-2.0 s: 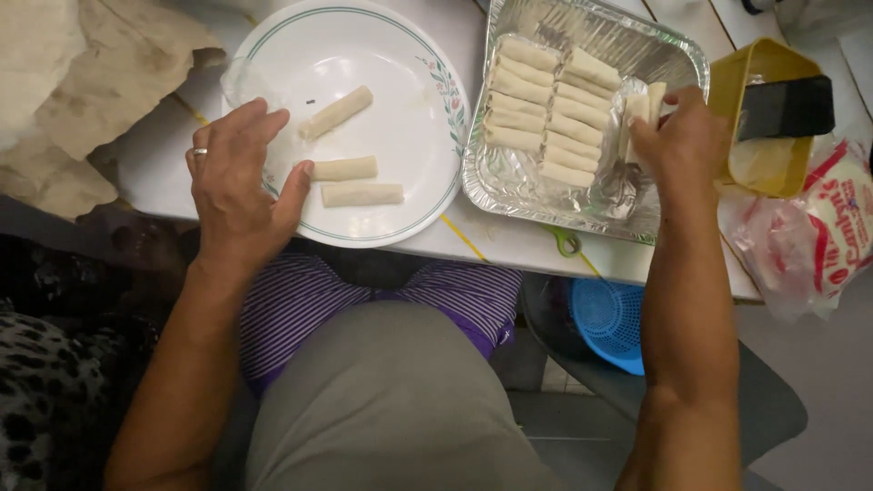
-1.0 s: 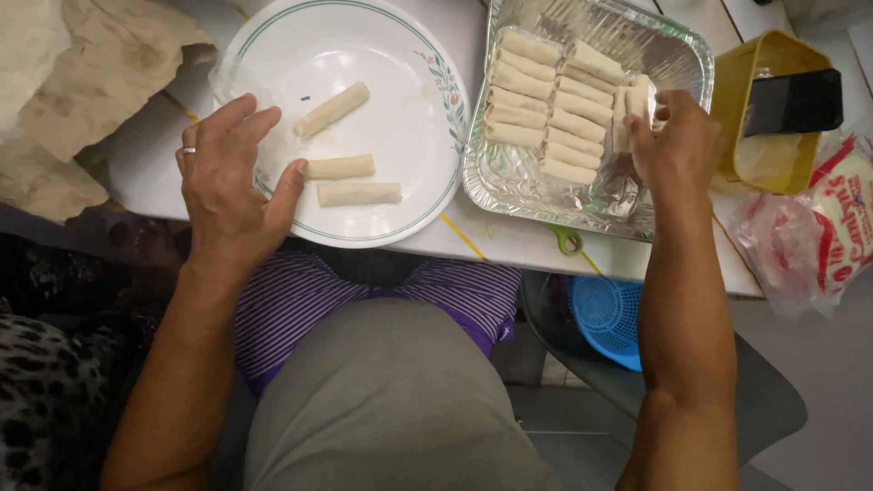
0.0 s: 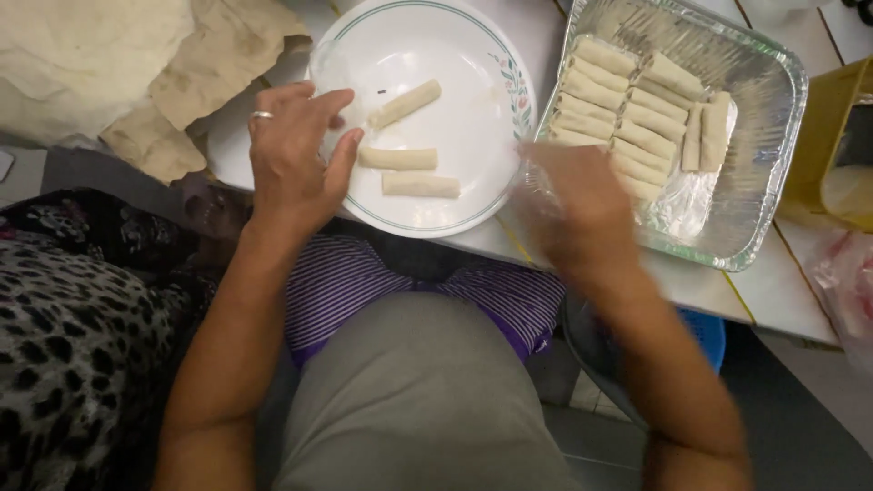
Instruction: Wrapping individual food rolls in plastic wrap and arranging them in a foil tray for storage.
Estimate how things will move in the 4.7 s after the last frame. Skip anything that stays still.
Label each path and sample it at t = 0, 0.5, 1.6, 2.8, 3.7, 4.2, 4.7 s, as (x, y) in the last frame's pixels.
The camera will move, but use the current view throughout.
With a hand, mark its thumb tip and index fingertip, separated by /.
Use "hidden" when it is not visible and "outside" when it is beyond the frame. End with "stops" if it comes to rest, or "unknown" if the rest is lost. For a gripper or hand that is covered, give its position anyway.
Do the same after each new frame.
pale wrapped spring roll: (405, 104) (405, 104) (406, 99) (421, 104) (692, 142) (737, 141) (740, 153)
pale wrapped spring roll: (398, 158) hidden (583, 198) (675, 214) stops
clear plastic wrap piece: (331, 79) hidden hidden hidden hidden (358, 106) (362, 105)
left hand: (352, 132)/(347, 100) (395, 121)/(402, 92) (391, 113)/(380, 104) (407, 124)/(401, 116) (415, 193)/(418, 149) (411, 201)/(412, 167) (410, 203)/(411, 169)
right hand: (526, 182)/(527, 148) (392, 170)/(403, 153) (585, 213)/(594, 190) (665, 199)/(700, 161) (680, 140)/(695, 130) (731, 152)/(755, 151) (691, 209)/(703, 192)

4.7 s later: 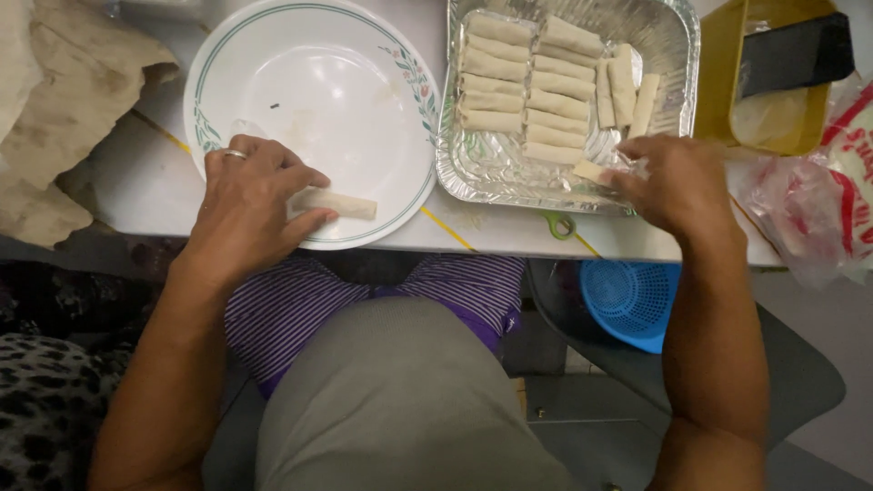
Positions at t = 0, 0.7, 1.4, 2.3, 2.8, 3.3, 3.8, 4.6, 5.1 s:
pale wrapped spring roll: (600, 175) (611, 155) hidden hidden hidden hidden (632, 76) (564, 60) (562, 59)
right hand: (610, 169)/(620, 150) (614, 170)/(622, 155) (572, 71)/(581, 53) (605, 89)/(625, 41) (602, 87)/(626, 37) (626, 63)/(635, 29) (633, 89)/(631, 57) (575, 77)/(587, 59) (566, 76)/(580, 57)

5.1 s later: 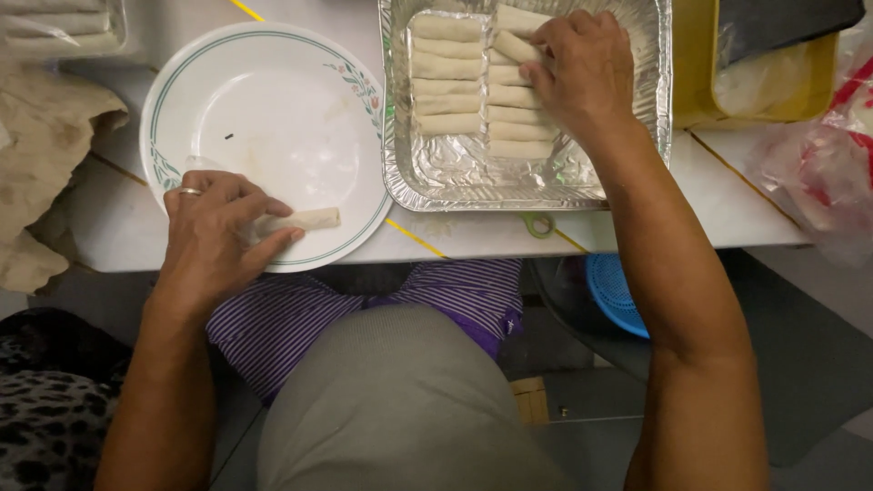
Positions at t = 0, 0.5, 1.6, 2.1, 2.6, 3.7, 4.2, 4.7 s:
pale wrapped spring roll: (520, 49) (580, 110) (578, 155) stops
pale wrapped spring roll: (301, 220) (302, 218) (296, 225) (289, 227) (293, 230) (286, 234) (292, 231) (286, 233)
clear plastic wrap piece: (205, 165) (203, 166) (196, 176) (194, 180) (193, 184) (186, 192) (189, 193) (206, 207)
left hand: (295, 235)/(284, 213) (294, 234)/(286, 213) (292, 242)/(285, 217) (275, 245)/(273, 226) (281, 249)/(276, 226) (275, 242)/(275, 232) (279, 241)/(277, 232) (274, 247)/(272, 233)
right hand: (526, 67)/(538, 44) (592, 121)/(602, 115) (416, 220)/(422, 192) (314, 233)/(301, 216) (313, 235)/(303, 222) (302, 234)/(292, 230) (309, 232)/(298, 219) (300, 251)/(285, 223)

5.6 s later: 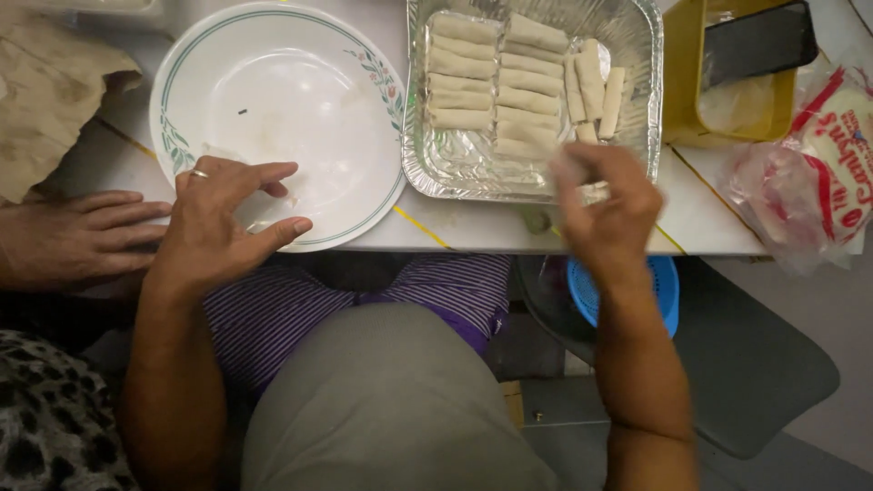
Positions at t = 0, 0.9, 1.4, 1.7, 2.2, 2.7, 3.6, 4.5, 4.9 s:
pale wrapped spring roll: (565, 169) (594, 139) (595, 139) (595, 140) (598, 140) hidden hidden hidden hidden
clear plastic wrap piece: (254, 202) (271, 198) stops
left hand: (304, 227)/(293, 170) (313, 218)/(299, 164) stops
right hand: (556, 163)/(562, 152) (575, 165)/(596, 168) (573, 166)/(602, 156) (572, 163)/(596, 145) (582, 155)/(602, 133) (504, 137)/(510, 87) (469, 137)/(480, 82) (488, 146)/(507, 77) (498, 152)/(519, 84)

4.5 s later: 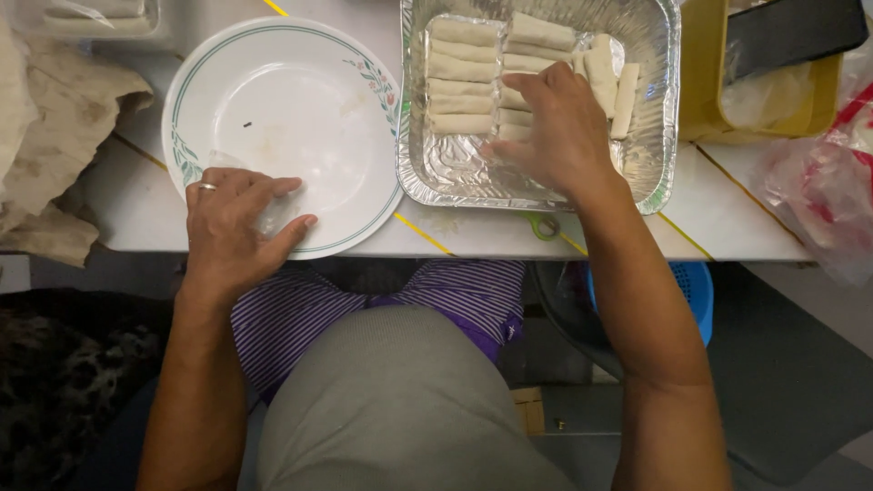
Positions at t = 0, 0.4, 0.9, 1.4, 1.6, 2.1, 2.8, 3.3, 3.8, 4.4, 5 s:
clear plastic wrap piece: (271, 213) (272, 212) (248, 210) (205, 197) (204, 200) (207, 204) (321, 245) (329, 263) (334, 255) (316, 241) (319, 225)
left hand: (309, 222)/(294, 186) (309, 221)/(294, 184) (288, 205)/(274, 177) (236, 181)/(225, 162) (235, 185)/(213, 162) (229, 180)/(227, 178) (338, 264)/(316, 217) (318, 265)/(306, 235) (283, 246)/(277, 234) (262, 215)/(244, 204) (254, 195)/(238, 187)
right hand: (489, 150)/(508, 79) (500, 157)/(520, 86) (517, 160)/(539, 90) (517, 172)/(541, 108) (515, 175)/(540, 114) (451, 234)/(461, 216) (345, 256)/(342, 230) (364, 278)/(368, 262) (400, 259)/(401, 243) (404, 254)/(397, 237) (385, 242)/(387, 223)

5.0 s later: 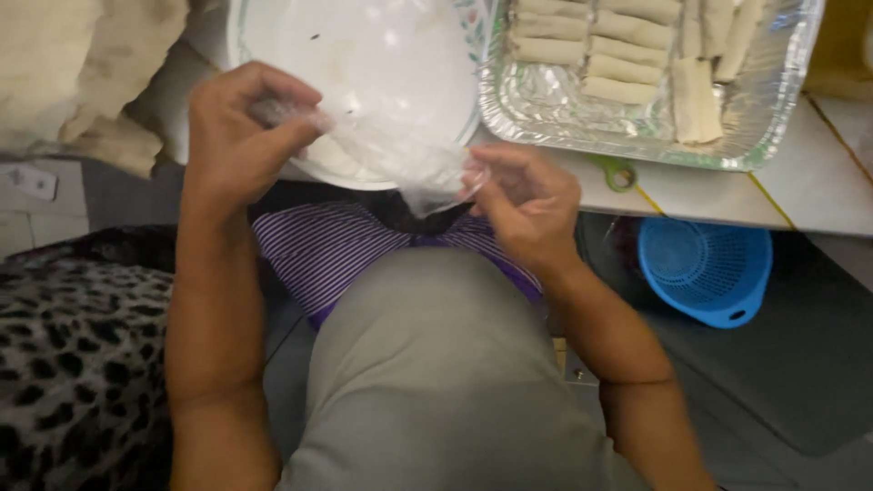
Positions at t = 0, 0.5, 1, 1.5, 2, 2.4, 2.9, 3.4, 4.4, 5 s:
clear plastic wrap piece: (398, 154) (371, 150) (350, 155) (368, 145) (385, 155) (374, 170) (379, 156) (374, 155) (327, 137) (316, 140)
left hand: (330, 115)/(314, 105) (309, 105)/(289, 99) (312, 111)/(301, 107) (291, 81)/(236, 3) (342, 176)/(331, 160) (337, 163)/(332, 164) (302, 149)/(294, 128) (328, 118)/(285, 76) (258, 85)/(241, 75) (268, 99)/(249, 89)
right hand: (468, 178)/(473, 156) (466, 154)/(471, 172) (420, 190)/(438, 153) (449, 166)/(446, 166) (460, 197)/(467, 173) (422, 210)/(415, 199) (449, 189)/(445, 173) (447, 205)/(449, 167) (471, 196)/(479, 174) (383, 187)/(378, 177)

